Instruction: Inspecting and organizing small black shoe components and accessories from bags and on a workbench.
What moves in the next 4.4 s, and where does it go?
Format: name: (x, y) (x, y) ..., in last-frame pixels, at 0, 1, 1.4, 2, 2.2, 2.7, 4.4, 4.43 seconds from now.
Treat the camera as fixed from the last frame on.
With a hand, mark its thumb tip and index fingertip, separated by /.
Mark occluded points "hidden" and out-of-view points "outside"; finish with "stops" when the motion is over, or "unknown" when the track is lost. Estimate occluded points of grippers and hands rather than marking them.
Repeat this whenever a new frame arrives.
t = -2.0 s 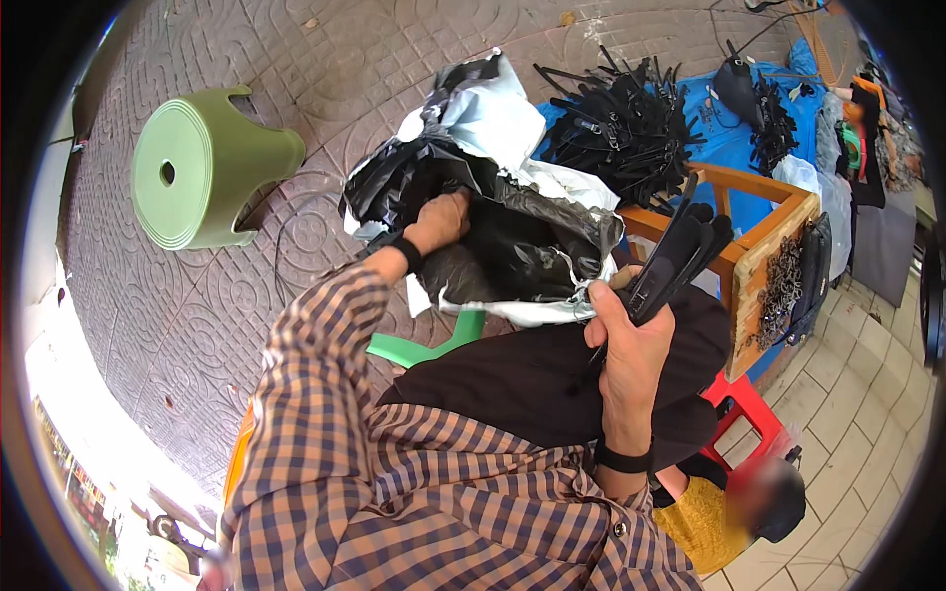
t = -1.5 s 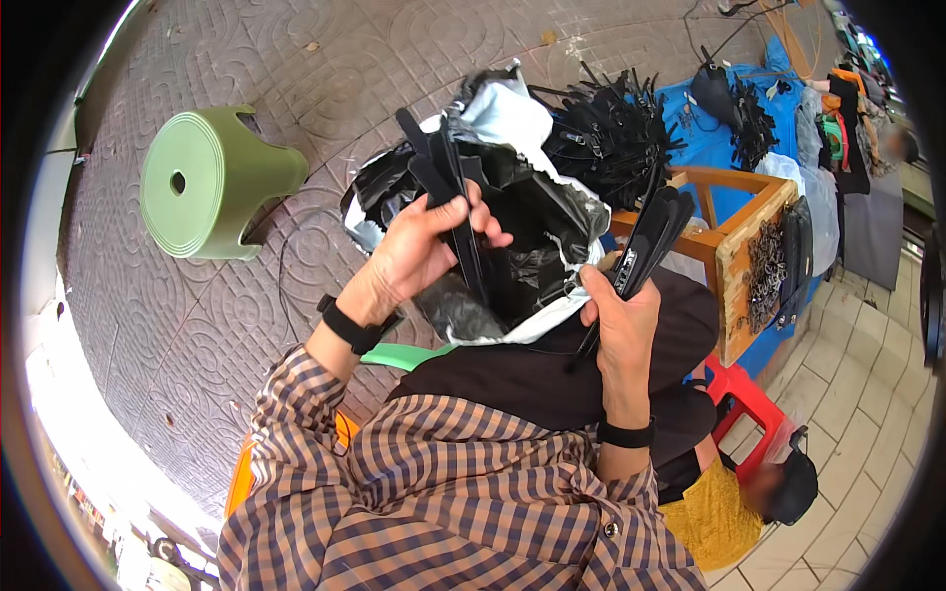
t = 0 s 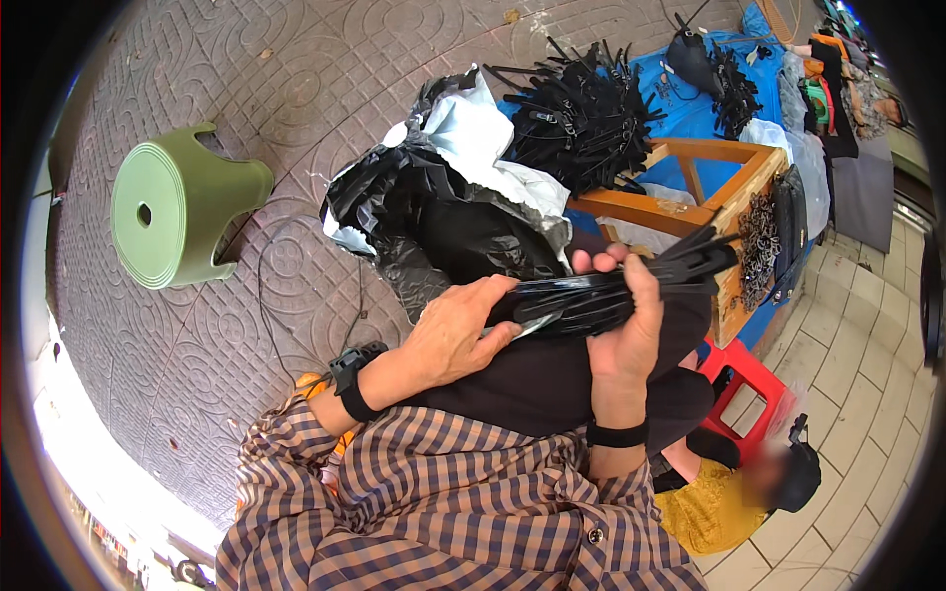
white plastic bag with black lining: (451, 192) (449, 199) (493, 209) (476, 200) (479, 196) (479, 198) (508, 82) (508, 82)
bundle of black straps: (613, 293) (647, 281) (645, 279) (643, 276) (647, 275) (646, 271) (565, 336) (572, 336)
left hand: (506, 323)/(516, 283) (566, 308)/(563, 272) (459, 212)/(468, 206) (446, 201)/(442, 197) (440, 199)/(438, 195) (442, 205)/(436, 205) (514, 259)/(531, 242) (507, 253)/(524, 232)
right hand: (632, 258)/(627, 255) (609, 284)/(608, 276) (617, 275)/(621, 279) (618, 269)/(625, 272) (619, 269)/(625, 270) (618, 261)/(618, 266) (540, 325)/(537, 301) (550, 319)/(546, 294)

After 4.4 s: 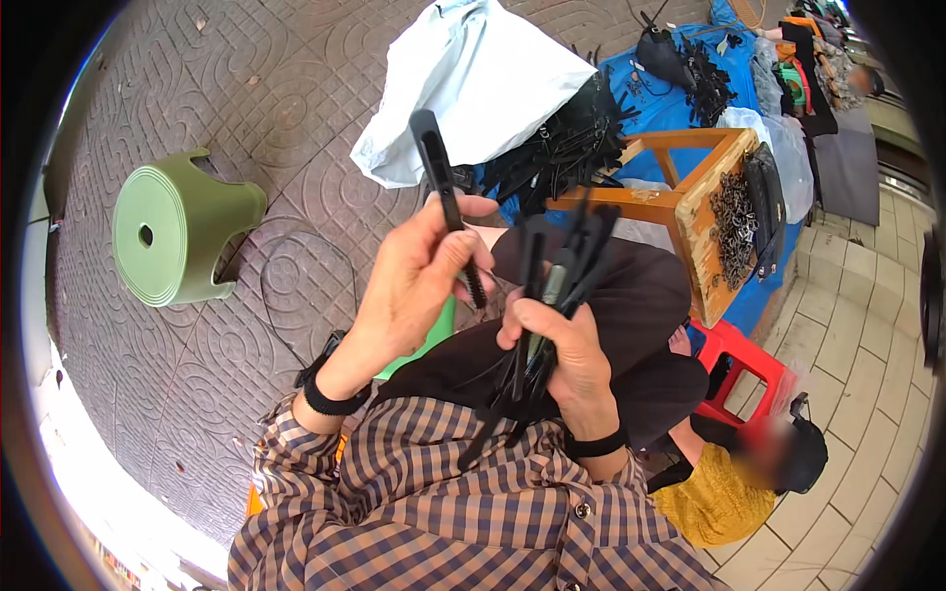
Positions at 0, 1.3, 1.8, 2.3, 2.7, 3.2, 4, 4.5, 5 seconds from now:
white plastic bag with black lining: (466, 92) (440, 49) (365, 142) (369, 151) (401, 114) (515, 147) (509, 205) (496, 212) (519, 171)
bundle of black straps: (547, 318) (569, 296) (568, 301) (562, 299) (577, 283) (643, 286) (684, 338) (666, 330) (673, 346)
left hand: (477, 242)/(491, 224) (395, 189)/(413, 160) (413, 225)/(417, 184) (440, 150)/(411, 158) (446, 140)/(430, 123) (559, 272)/(585, 255) (453, 177)/(457, 164) (461, 187)/(468, 177) (381, 139)/(383, 129)
right hand: (524, 302)/(520, 282) (543, 294)/(538, 297) (553, 288)/(549, 277) (543, 280)/(532, 260) (535, 278)/(550, 243) (585, 289)/(593, 281) (644, 344)/(634, 340) (669, 317)/(647, 312) (699, 315)/(689, 320)

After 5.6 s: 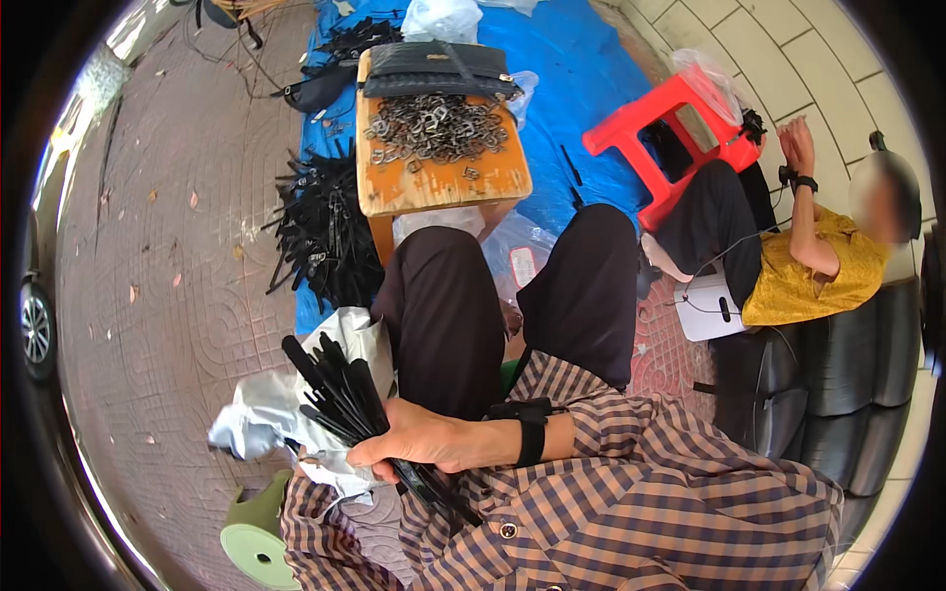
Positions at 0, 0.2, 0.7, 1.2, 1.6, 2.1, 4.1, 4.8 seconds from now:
white plastic bag with black lining: (296, 406) (305, 378) (330, 383) (286, 392) (303, 418) (267, 419) (316, 406) (316, 406)
bundle of black straps: (370, 426) (363, 424) (439, 322) (418, 337) (429, 322) (416, 342) (447, 375) (423, 374)
left hand: (335, 396)/(335, 388) (330, 397)/(327, 391) (292, 374)/(287, 372) (272, 433)/(275, 428) (315, 418)/(320, 402) (281, 388)/(289, 384) (423, 463)/(411, 465) (423, 456)/(418, 450)
right hand: (351, 459)/(361, 461) (351, 464)/(360, 463) (420, 326)/(419, 326) (395, 325)/(389, 316) (404, 299)/(399, 293) (394, 318)/(392, 313) (413, 324)/(410, 322) (398, 327)/(388, 323)

